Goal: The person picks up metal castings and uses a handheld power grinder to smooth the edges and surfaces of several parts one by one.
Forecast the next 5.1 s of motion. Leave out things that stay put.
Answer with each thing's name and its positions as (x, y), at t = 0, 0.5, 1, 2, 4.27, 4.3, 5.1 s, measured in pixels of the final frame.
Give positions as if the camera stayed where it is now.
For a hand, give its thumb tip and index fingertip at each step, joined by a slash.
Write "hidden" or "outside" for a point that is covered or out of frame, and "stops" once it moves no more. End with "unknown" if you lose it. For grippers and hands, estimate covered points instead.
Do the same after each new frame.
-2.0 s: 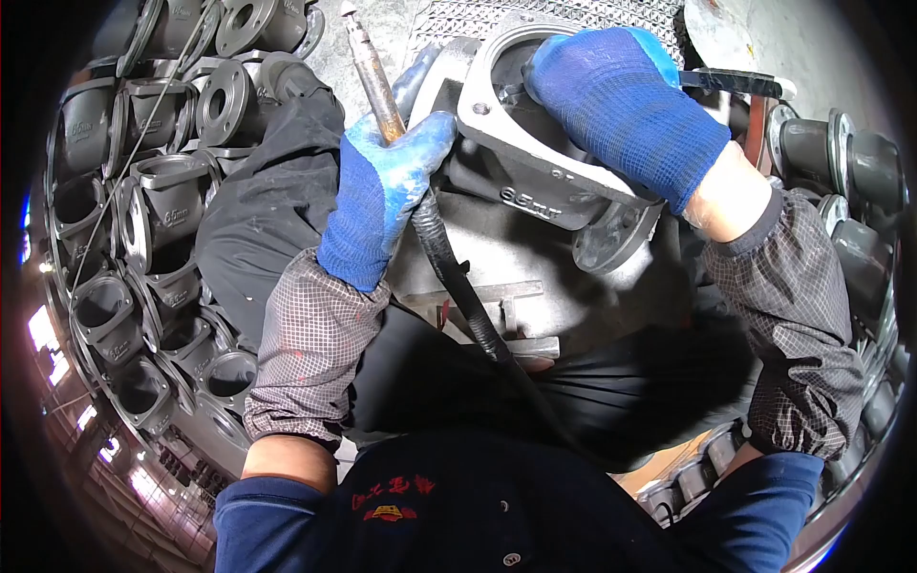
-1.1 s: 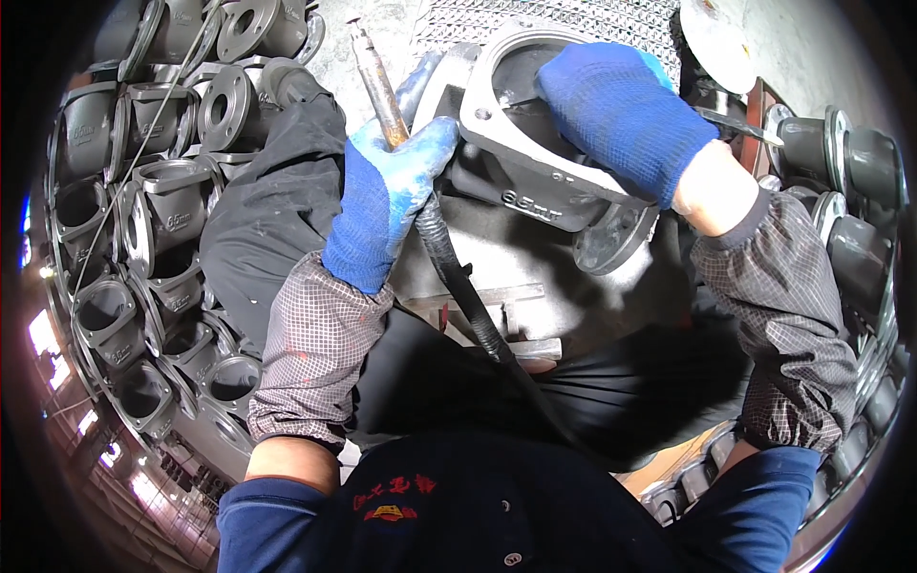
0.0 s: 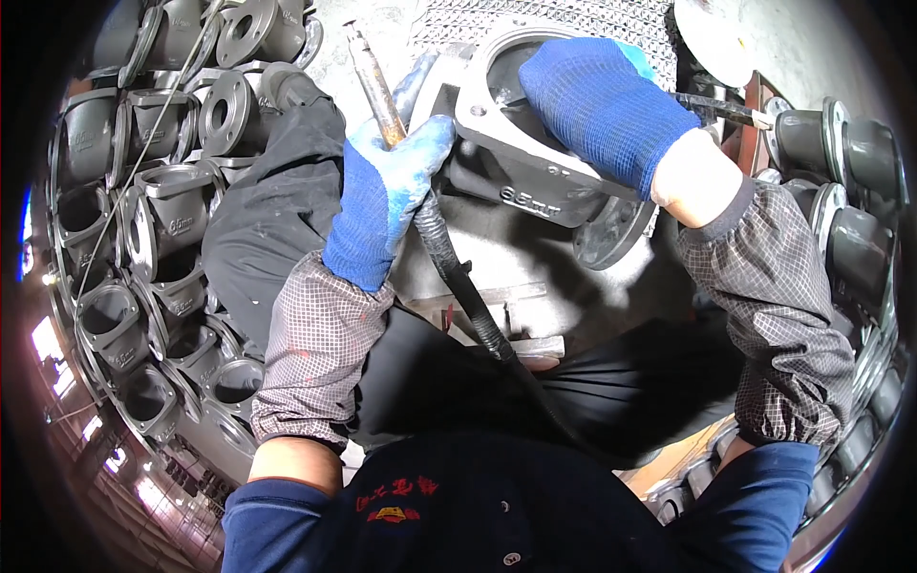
gray flanged valve body casting: (549, 149) (543, 146) (527, 149) (549, 150) (508, 133) (501, 134) (494, 133)
handheld grinder with black hose: (391, 129) (385, 130) (371, 139) (394, 136) (371, 76) (364, 80) (344, 79)
flat metal file with taped handle: (681, 100) (699, 80) (659, 76) (675, 72) (706, 45) (695, 37) (609, 72)
left hand: (447, 127)/(438, 88) (443, 126)/(433, 88) (424, 135)/(411, 95) (444, 131)/(444, 114) (401, 109)/(410, 90) (403, 110)/(413, 90) (388, 113)/(403, 76)
right hand: (553, 88)/(545, 80) (566, 83)/(560, 70) (538, 86)/(531, 77) (685, 97)/(672, 68) (588, 59)/(560, 55) (589, 58)/(564, 55) (626, 108)/(614, 71)

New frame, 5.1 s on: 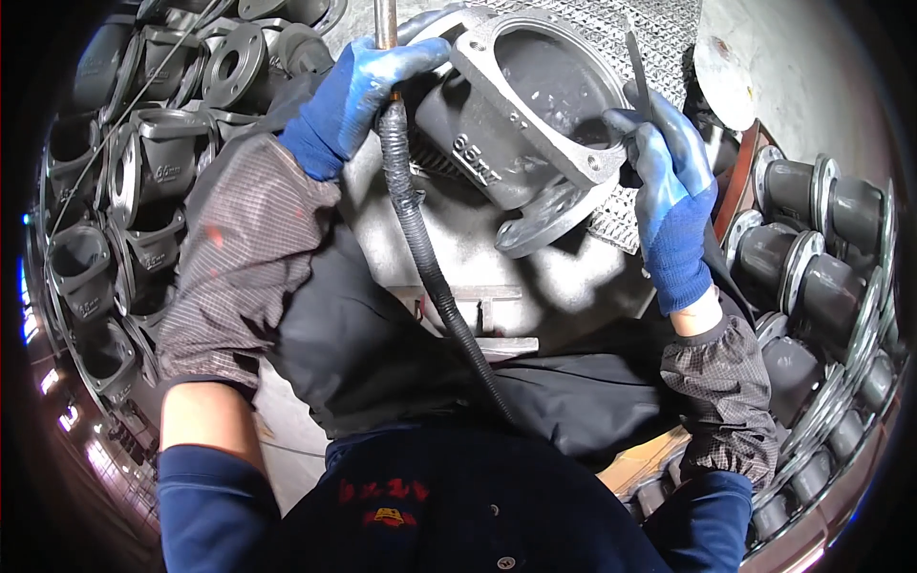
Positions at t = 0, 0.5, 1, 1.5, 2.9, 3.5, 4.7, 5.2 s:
gray flanged valve body casting: (523, 129) (573, 175) (580, 183) (578, 180) (542, 138) (589, 90) (527, 167) (529, 185)
handheld grinder with black hose: (387, 43) (457, 60) (485, 67) (479, 65) (415, 89) (521, 108) (636, 223) (624, 238)
flat metal file with taped handle: (642, 97) (690, 179) (761, 240) (766, 209) (511, 152) hidden (665, 222) hidden
left hand: (422, 87)/(447, 54) (521, 93)/(513, 49) (559, 99)/(552, 44) (552, 103)/(548, 47) (477, 87)/(487, 64) (492, 12)/(526, 59) (430, 193)/(428, 169) (572, 161)/(578, 153)
right hand: (650, 133)/(646, 97) (705, 223)/(692, 182) (672, 198)/(673, 197) (668, 181)/(664, 172) (525, 196)/(514, 180) (537, 110)/(501, 107) (618, 209)/(626, 203) (590, 230)/(607, 229)

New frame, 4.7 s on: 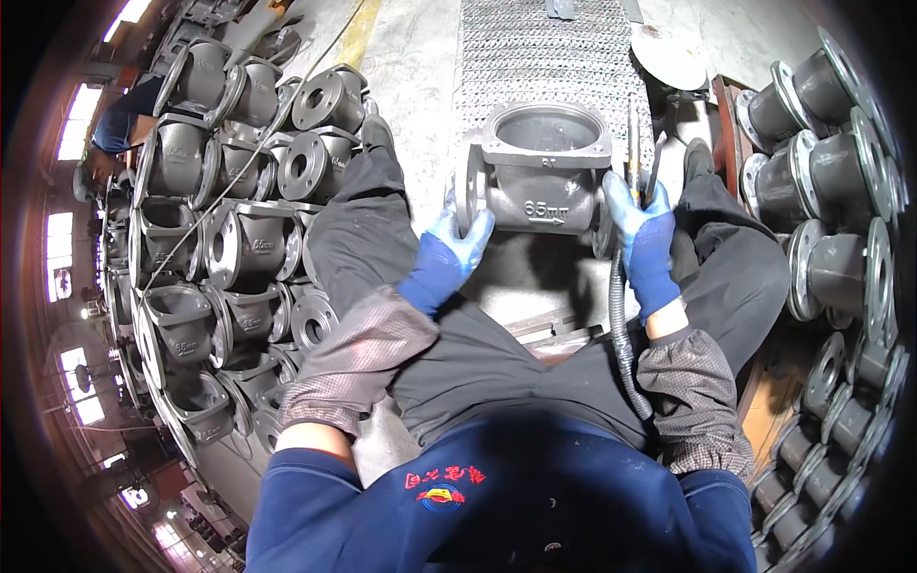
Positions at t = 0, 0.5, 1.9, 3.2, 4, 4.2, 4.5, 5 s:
gray flanged valve body casting: (542, 179) (556, 201) (553, 173) (551, 156) (528, 163) (529, 169) (526, 158) (532, 158)
handheld grinder with black hose: (633, 186) (638, 210) (634, 187) (639, 182) (614, 159) (622, 155) stops
flat metal file with taped handle: (653, 175) hidden hidden (663, 141) (650, 139) (646, 138) (645, 144) (642, 154)
left hand: (482, 223)/(476, 206) (580, 171)/(584, 166) (549, 97)/(537, 87) (474, 98)/(497, 96) (479, 119)/(471, 112) (532, 165)/(476, 118) (513, 144)/(469, 90) (531, 127)/(477, 87)
right hand: (613, 180)/(621, 176) (607, 212)/(623, 209) (611, 188)/(621, 188) (640, 137)/(622, 144) (610, 140)/(590, 142) (617, 139)/(595, 140) (616, 137)/(595, 132) (618, 147)/(603, 151)

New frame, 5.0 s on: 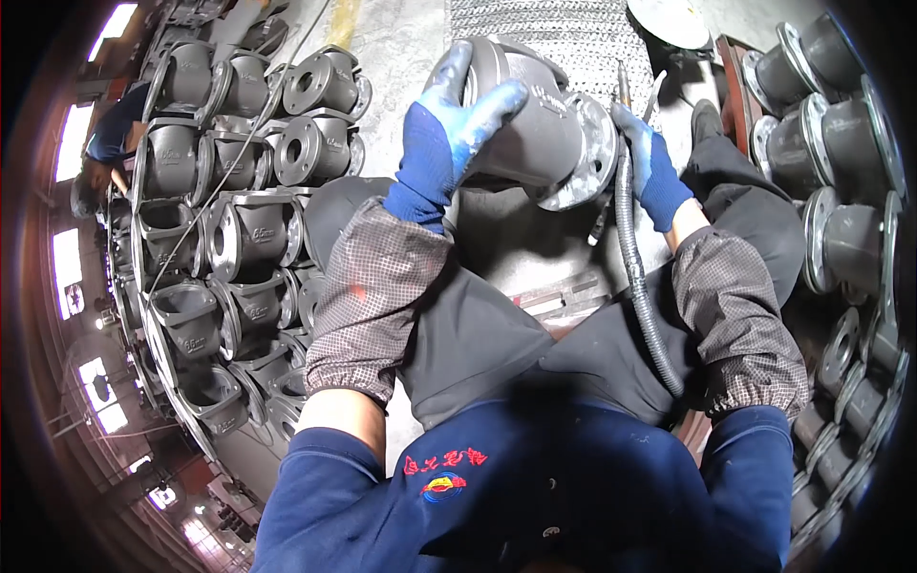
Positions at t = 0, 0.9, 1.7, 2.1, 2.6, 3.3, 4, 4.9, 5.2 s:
gray flanged valve body casting: (527, 122) (470, 103) (521, 143) (512, 126) (485, 107) (458, 107) (464, 105) (510, 84) (505, 85)
handheld grinder with black hose: (625, 115) (575, 111) (621, 116) (631, 98) (624, 80) (625, 83) (645, 97) (567, 149) (516, 162)
flat metal file with taped handle: (645, 115) (592, 85) (618, 197) (613, 154) (622, 165) (632, 179) (659, 187) (608, 145) (551, 157)
left hand: (520, 89)/(463, 53) (369, 63)/(395, 60) (501, 181)/(449, 92) (462, 96)/(455, 63) (397, 44)/(409, 43) (368, 65)/(381, 61) (376, 65)/(388, 65) (422, 31)/(416, 34) (421, 27)/(417, 33)
right hand: (619, 107)/(603, 112) (563, 85)/(546, 90) (613, 103)/(588, 101) (616, 55)/(597, 66) (619, 70)/(598, 82) (635, 77)/(603, 93) (662, 95)/(617, 110) (583, 168)/(566, 182) (519, 165)/(507, 194)

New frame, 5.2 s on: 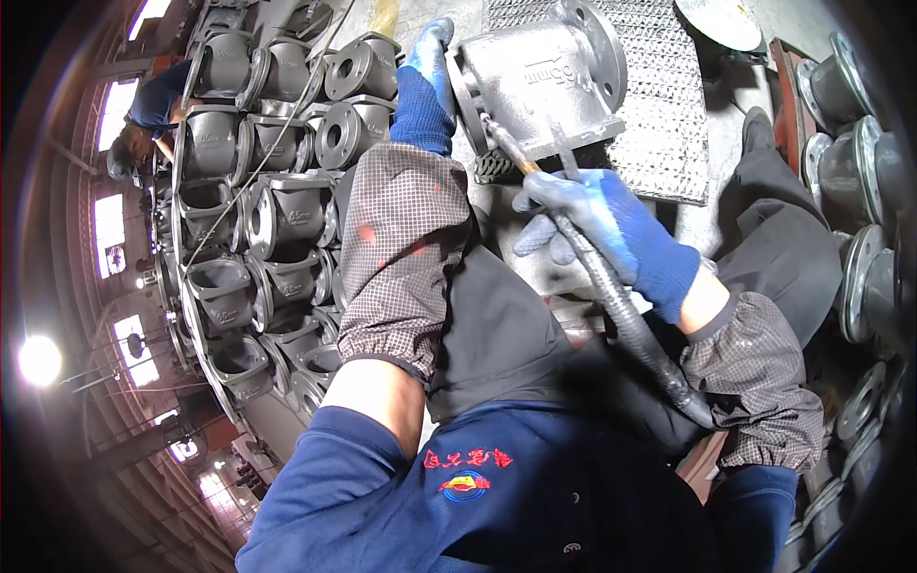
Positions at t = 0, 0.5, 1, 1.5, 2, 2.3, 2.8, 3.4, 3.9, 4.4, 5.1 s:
handheld grinder with black hose: (533, 172) (521, 172) (552, 166) (518, 192) (516, 190) (518, 197) (513, 200) (517, 192) (515, 193) (521, 193) (524, 191)
flat metal file with taped handle: (572, 169) (548, 176) (600, 165) (557, 196) (552, 201) (545, 207) (532, 206) (546, 204) (548, 201) (556, 197) (562, 195)
left hand: (442, 23)/(443, 28) (443, 20)/(449, 30) (447, 19)/(458, 33) (451, 15)/(463, 26) (451, 14)/(475, 24) (444, 10)/(476, 25) (446, 12)/(459, 23) (439, 18)/(475, 27) (445, 17)/(460, 35) stops
right hand: (535, 177)/(524, 205) (518, 178)/(518, 207) (559, 182)/(542, 188) (514, 195)/(500, 208) (516, 196)/(507, 207) (514, 211)/(508, 213) (508, 215)/(506, 202) (513, 207)/(503, 205) (515, 203)/(503, 203) (519, 197)/(505, 202) (525, 200)/(512, 204)

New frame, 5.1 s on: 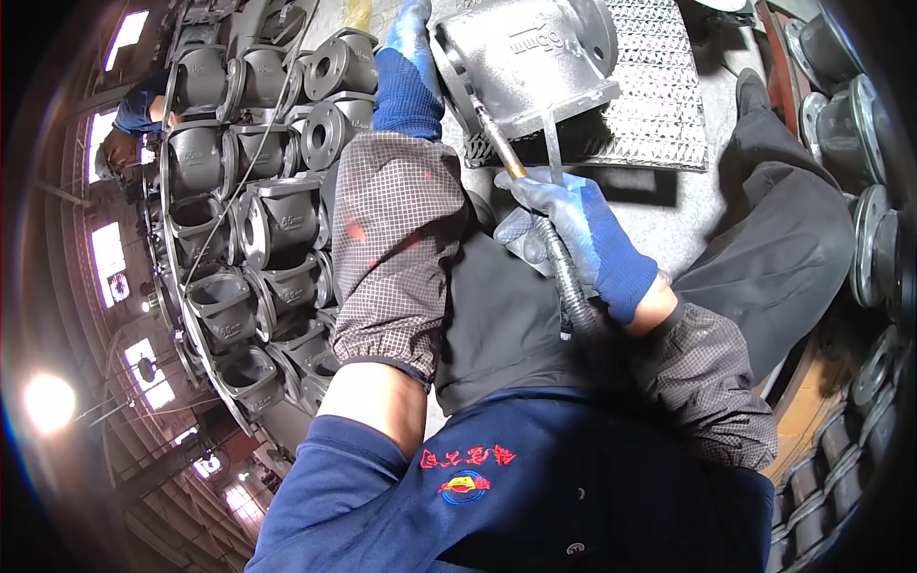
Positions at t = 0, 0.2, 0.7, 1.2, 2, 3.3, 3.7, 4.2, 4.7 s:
handheld grinder with black hose: (516, 172) (506, 174) (507, 174) (499, 165) (501, 164) (498, 156) (504, 145) (569, 123) (537, 146)
flat metal file with taped handle: (556, 172) (542, 177) (536, 180) (526, 167) (521, 167) (517, 160) (548, 151) (628, 111) (563, 110)
left hand: outside/(431, 13) outside/(417, 13) (410, 0)/(410, 19) (406, 7)/(407, 12) (403, 8)/(405, 19) (413, 2)/(416, 10) (419, 1)/(432, 17) (416, 2)/(439, 14) outside/(445, 5)
right hand: (518, 181)/(504, 186) (507, 184)/(495, 189) (508, 191)/(500, 190) (500, 184)/(492, 177) (502, 181)/(494, 161) (493, 174)/(490, 152) (508, 157)/(494, 149) (623, 148)/(582, 140) (549, 182)/(551, 173)

